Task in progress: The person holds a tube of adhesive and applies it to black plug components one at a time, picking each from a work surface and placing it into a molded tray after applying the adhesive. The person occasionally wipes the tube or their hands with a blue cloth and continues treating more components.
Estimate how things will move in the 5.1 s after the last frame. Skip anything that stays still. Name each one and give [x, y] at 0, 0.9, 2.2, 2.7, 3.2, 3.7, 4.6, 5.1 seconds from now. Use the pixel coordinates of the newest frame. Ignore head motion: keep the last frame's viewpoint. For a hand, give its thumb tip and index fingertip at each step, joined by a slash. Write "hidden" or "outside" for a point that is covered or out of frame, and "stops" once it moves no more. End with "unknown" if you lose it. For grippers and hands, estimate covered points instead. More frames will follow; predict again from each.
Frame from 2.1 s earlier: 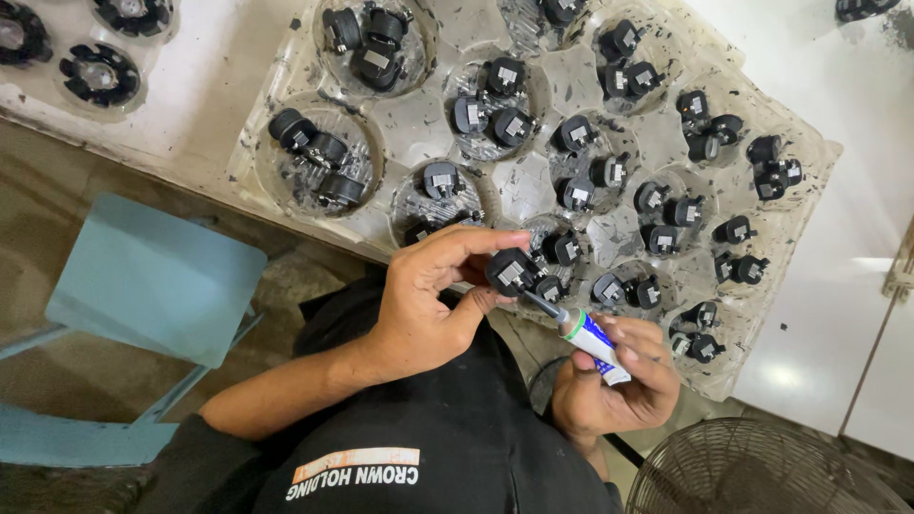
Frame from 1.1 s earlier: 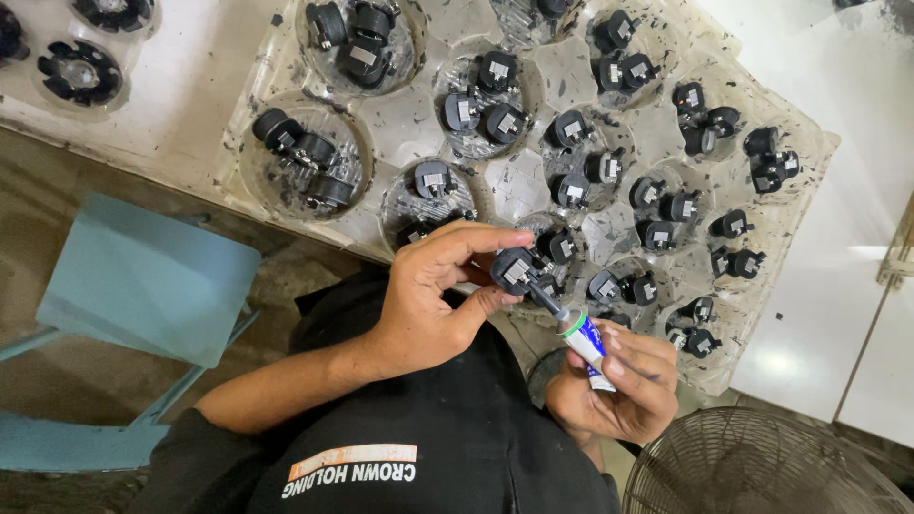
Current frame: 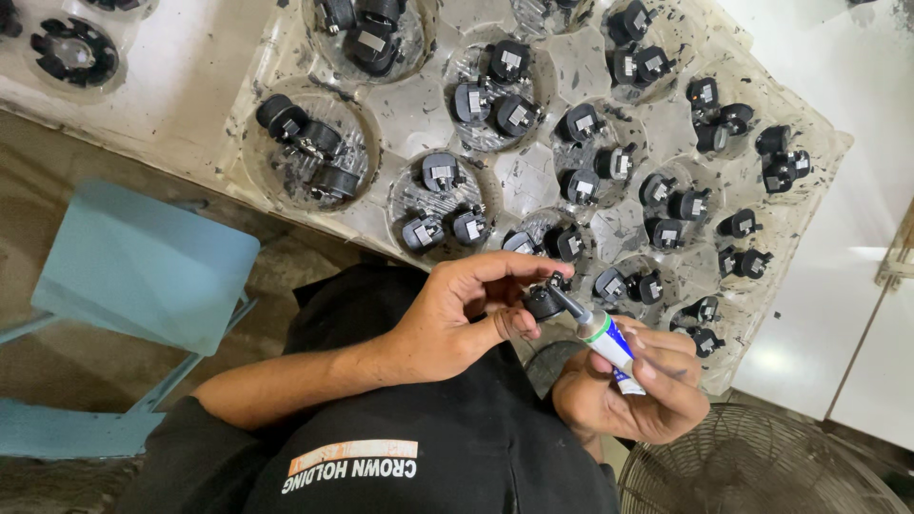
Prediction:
white and blue adhesive tube: [606, 340] [619, 337] [635, 331] [634, 320] [636, 314] [578, 323] [587, 336] [586, 330]
black plug component: [544, 298] [530, 287] [535, 13] stops
black plug component: hidden hidden hidden hidden outside [480, 249] [524, 260] [522, 253]
left hand: [535, 320]/[559, 270] [519, 304]/[542, 257] unknown
right hand: [593, 365]/[654, 363] [617, 348]/[667, 361] [642, 346]/[679, 352] [625, 337]/[663, 338] [622, 331]/[665, 332] [570, 347]/[617, 341] [552, 354]/[614, 366] [544, 367]/[610, 363]

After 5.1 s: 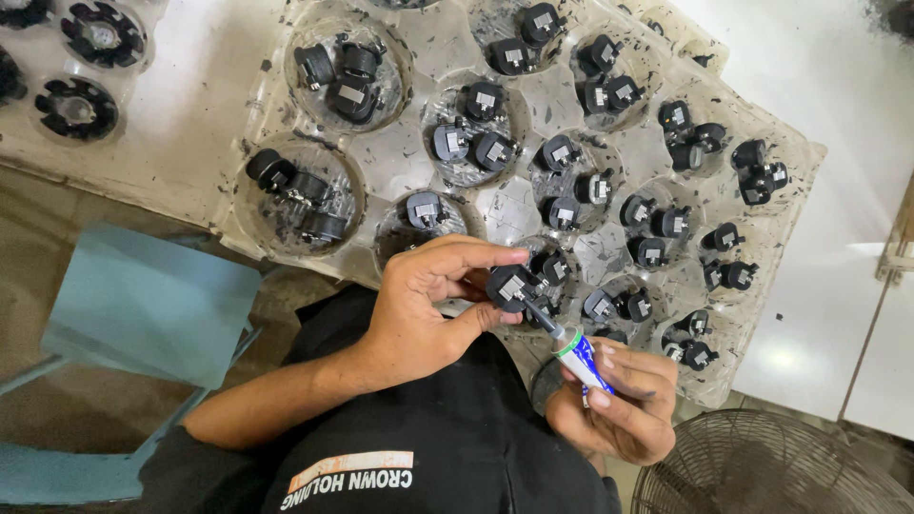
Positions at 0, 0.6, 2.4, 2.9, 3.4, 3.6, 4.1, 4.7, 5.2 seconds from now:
white and blue adhesive tube: [577, 356] [598, 364] [634, 366] [649, 354] [657, 368] [645, 363] [605, 365] [593, 369] [592, 367]
black plug component: [510, 287] [529, 311] outside hidden hidden hidden [490, 12] stops
black plug component: [540, 23] [540, 23] [540, 23] [549, 25] [640, 84] [613, 248] [546, 314] [544, 309] [539, 304]
left hand: [503, 309]/[521, 257] [524, 341]/[539, 284] [480, 20]/outside [526, 25]/outside [565, 91]/[592, 45] [559, 273]/[581, 234] [523, 320]/[543, 277] [523, 323]/[548, 275] [519, 320]/[544, 270]
right hand: [540, 393]/[601, 388] [583, 365]/[637, 393] [628, 371]/[676, 398] [640, 363]/[684, 383] [649, 387]/[693, 394] [636, 378]/[679, 382] [597, 360]/[647, 390] [573, 360]/[626, 393] [565, 367]/[618, 395]

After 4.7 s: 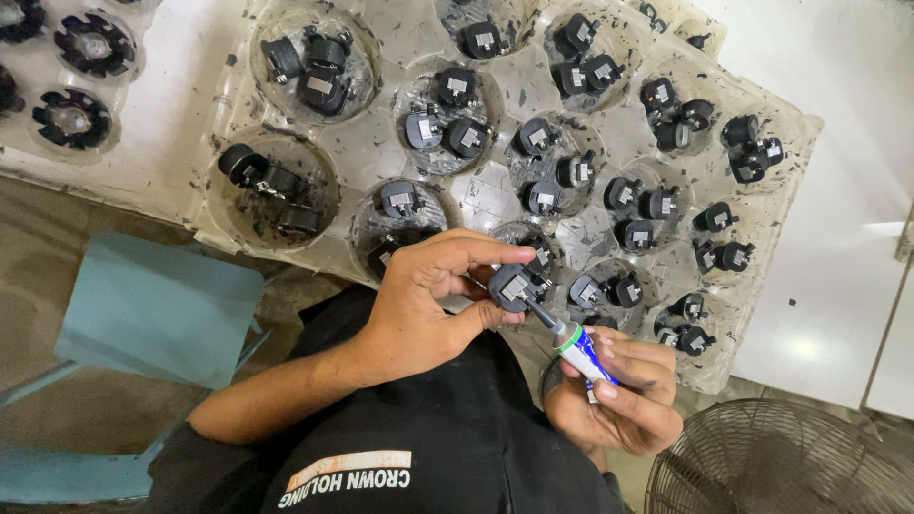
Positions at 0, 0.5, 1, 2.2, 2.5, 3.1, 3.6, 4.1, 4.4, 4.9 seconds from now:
white and blue adhesive tube: [580, 353] [580, 351] [612, 365] [630, 358] [623, 355] [608, 338] [617, 348] [662, 366] [655, 362] [611, 360]
black plug component: [513, 287] [510, 283] [527, 299] [510, 60] [509, 51] [506, 29] [505, 11] stops
black plug component: [658, 94] [658, 94] [658, 94] [658, 94] [658, 94] [658, 94] [658, 94] [696, 102] [657, 247] [546, 296]
left hand: [506, 308]/[528, 257] [502, 305]/[523, 252] [528, 329]/[542, 271] [505, 98]/[509, 38] [499, 38]/[502, 2] unknown
right hand: [561, 344]/[613, 375] [554, 352]/[606, 378] [600, 366]/[658, 393] [621, 368]/[674, 386] [615, 361]/[665, 381] [600, 345]/[644, 360] [603, 352]/[650, 367] [651, 369]/[687, 386] [647, 375]/[684, 384] [599, 358]/[654, 386]

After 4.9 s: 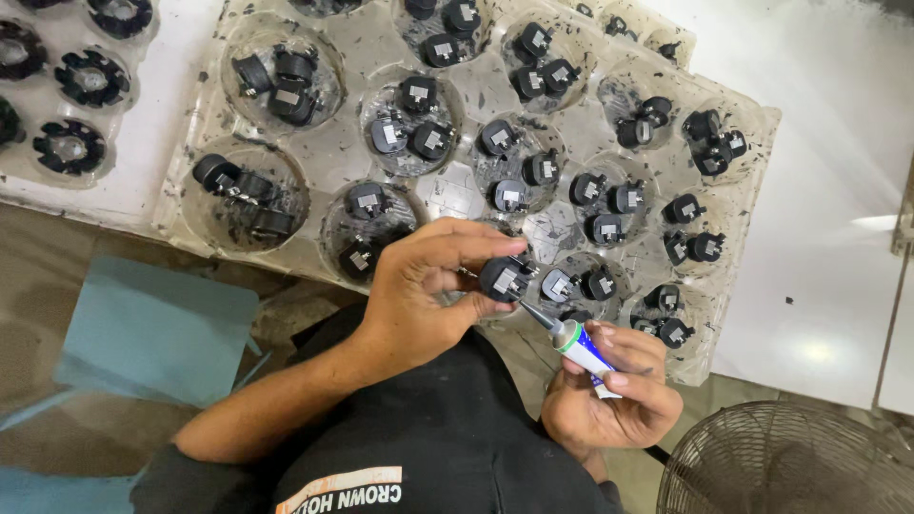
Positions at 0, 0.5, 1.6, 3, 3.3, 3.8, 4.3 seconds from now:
white and blue adhesive tube: [580, 347] [574, 350] [591, 346] [647, 368] [644, 400] [714, 398] [761, 376]
black plug component: [501, 278] [504, 286] [505, 287] [539, 200] [607, 84] hidden hidden
black plug component: [634, 133] [634, 133] [634, 133] [634, 133] [634, 133] [634, 133] [643, 203]
left hand: [502, 302]/[518, 247] [501, 305]/[521, 254] [512, 318]/[523, 258] [532, 236]/[546, 183] [588, 118]/[590, 89] [600, 124]/[599, 95] [632, 129]/[621, 91]
right hand: [568, 346]/[623, 371] [561, 342]/[607, 375] [580, 348]/[625, 377] [637, 368]/[680, 400] [639, 400]/[675, 434] [701, 398]/[746, 426] [753, 380]/[797, 397]

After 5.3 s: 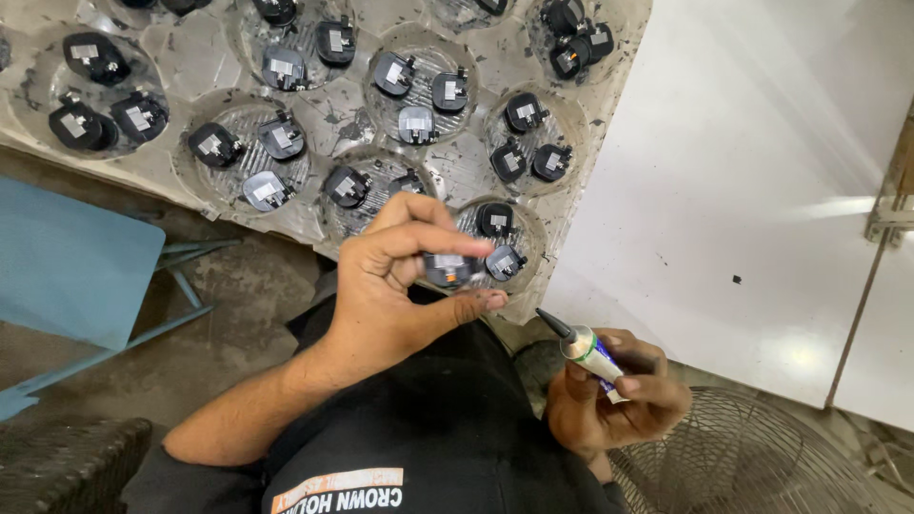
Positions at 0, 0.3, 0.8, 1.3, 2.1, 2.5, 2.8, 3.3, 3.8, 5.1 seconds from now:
white and blue adhesive tube: [591, 354] [576, 356] [561, 356] [564, 357] [583, 357] [575, 343] [573, 335] [637, 335] [603, 311] [613, 314]
black plug component: [450, 267] [486, 290] [492, 293] [494, 290] [508, 312] [507, 306] [505, 298] [514, 263] hidden hidden
black plug component: [491, 4] [491, 4] [491, 4] [491, 4] [491, 4] [491, 4] [491, 4] [491, 4] [491, 4] outside
left hand: [486, 297]/[481, 247] [491, 309]/[501, 255] [481, 310]/[504, 260] [486, 311]/[506, 255] [499, 332]/[520, 279] [492, 324]/[514, 279] [490, 316]/[512, 276] [505, 280]/[520, 225] [437, 50]/[420, 28] outside
right hand: [584, 357]/[631, 373] [567, 354]/[613, 376] [551, 356]/[587, 382] [557, 362]/[588, 384] [574, 354]/[616, 376] [565, 345]/[603, 364] [563, 330]/[603, 356] [629, 330]/[670, 356] [595, 314]/[629, 327] [608, 321]/[639, 332]

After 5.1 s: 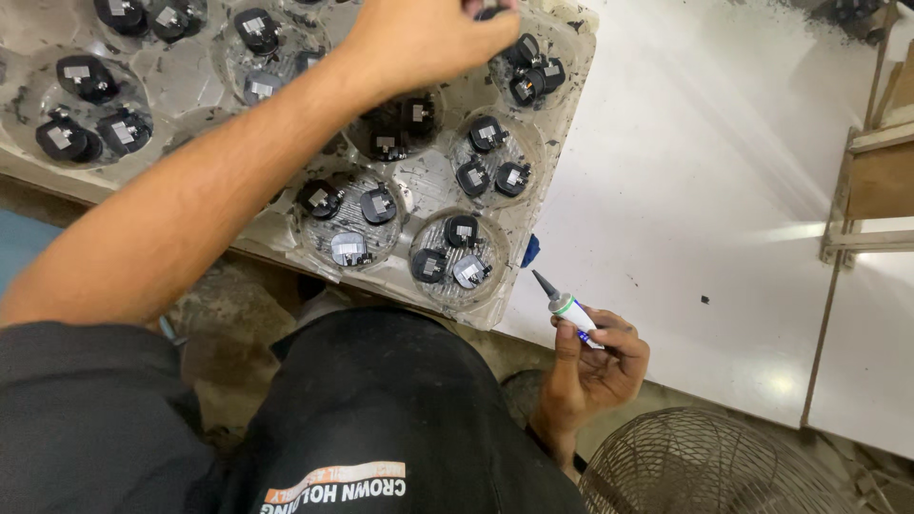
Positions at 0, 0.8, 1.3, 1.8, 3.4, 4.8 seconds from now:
white and blue adhesive tube: [574, 317] [536, 338] [512, 366] [504, 370] [523, 353] [564, 345]
black plug component: [491, 14] [451, 290] [440, 307] [436, 309] [461, 322] hidden
left hand: [506, 24]/[486, 21] [452, 315]/[460, 262] [433, 322]/[452, 278] [428, 327]/[447, 279] [444, 341]/[467, 297] unknown
right hand: [570, 323]/[598, 332] [522, 338]/[561, 354] [505, 361]/[529, 385] [494, 371]/[517, 392] [515, 348]/[548, 377] [555, 346]/[581, 365]

